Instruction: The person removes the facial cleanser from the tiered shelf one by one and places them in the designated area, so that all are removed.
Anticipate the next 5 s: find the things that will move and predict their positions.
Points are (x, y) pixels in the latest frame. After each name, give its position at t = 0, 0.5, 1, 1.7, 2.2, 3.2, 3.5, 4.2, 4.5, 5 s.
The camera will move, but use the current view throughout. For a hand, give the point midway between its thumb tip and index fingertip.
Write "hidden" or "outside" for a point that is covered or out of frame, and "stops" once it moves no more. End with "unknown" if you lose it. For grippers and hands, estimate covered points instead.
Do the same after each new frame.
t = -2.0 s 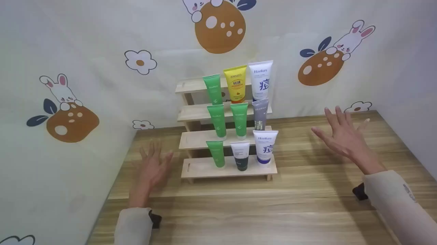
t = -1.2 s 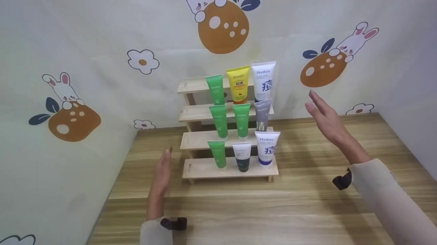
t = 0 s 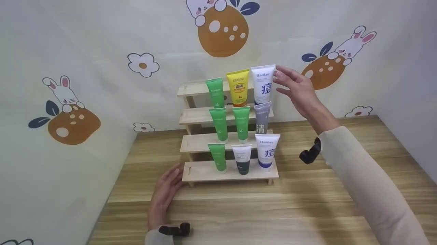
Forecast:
white tube with blue band: (263, 86) (263, 86) (263, 86) (263, 86) (284, 86) (305, 109) (307, 119) (302, 133) (302, 137) (299, 141)
right hand: (274, 72) (263, 72) (262, 74) (264, 74) (285, 68) (306, 92) (308, 102) (301, 116) (301, 120) (298, 126)

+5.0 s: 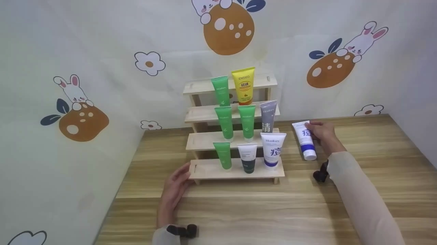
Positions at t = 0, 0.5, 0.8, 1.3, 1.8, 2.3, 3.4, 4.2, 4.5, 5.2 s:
yellow tube: (244, 86) (244, 86) (244, 86) (244, 86) (244, 86) (244, 86) (244, 87) (276, 81) (292, 86) (319, 108)
right hand: (305, 125) (305, 129) (311, 114) (303, 89) (278, 78) (257, 74) (246, 78) (279, 67) (294, 71) (320, 91)

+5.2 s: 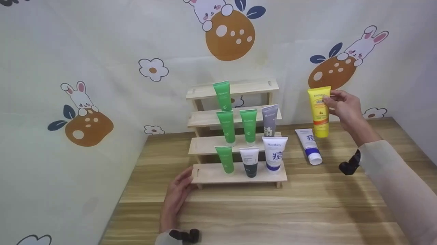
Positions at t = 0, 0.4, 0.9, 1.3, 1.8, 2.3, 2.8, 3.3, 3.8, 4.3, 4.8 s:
yellow tube: (320, 112) (326, 124) (328, 138) (328, 144) stops
right hand: (322, 95) (328, 109) (329, 124) (329, 131) (329, 134) (332, 129) (317, 97) (283, 81) (247, 77) (230, 82) (226, 82)

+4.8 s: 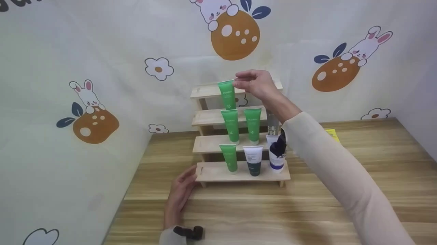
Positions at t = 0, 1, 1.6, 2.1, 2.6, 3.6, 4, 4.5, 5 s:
green tube with white cap: (228, 95) (232, 92) (262, 74) (290, 76) (316, 87) (364, 122) (361, 134) (357, 141) (353, 142)
right hand: (231, 81) (230, 82) (261, 59) (288, 60) (314, 71) (360, 107) (357, 117) (354, 126) (349, 130)

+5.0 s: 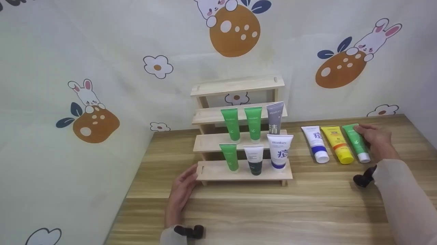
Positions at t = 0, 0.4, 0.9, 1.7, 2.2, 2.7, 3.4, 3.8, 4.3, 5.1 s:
gray tube with white cap: (275, 118) (275, 118) (275, 118) (275, 118) (275, 118) (275, 119) (287, 119) (301, 123) (327, 124) (363, 130)
right hand: (354, 127) (358, 125) (340, 105) (292, 104) (279, 109) (272, 114) (286, 110) (302, 111) (328, 110) (361, 116)

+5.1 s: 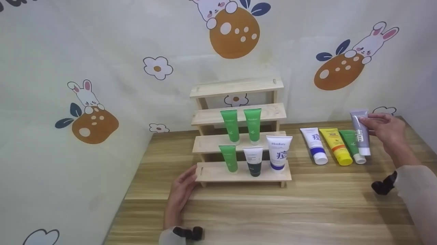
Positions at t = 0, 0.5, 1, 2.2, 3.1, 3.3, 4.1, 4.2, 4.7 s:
gray tube with white cap: (361, 132) (368, 141) (369, 147) (365, 147) stops
right hand: (359, 118) (367, 127) (369, 137) (353, 120) (286, 105) (273, 108) (252, 115) (252, 116) (251, 122)

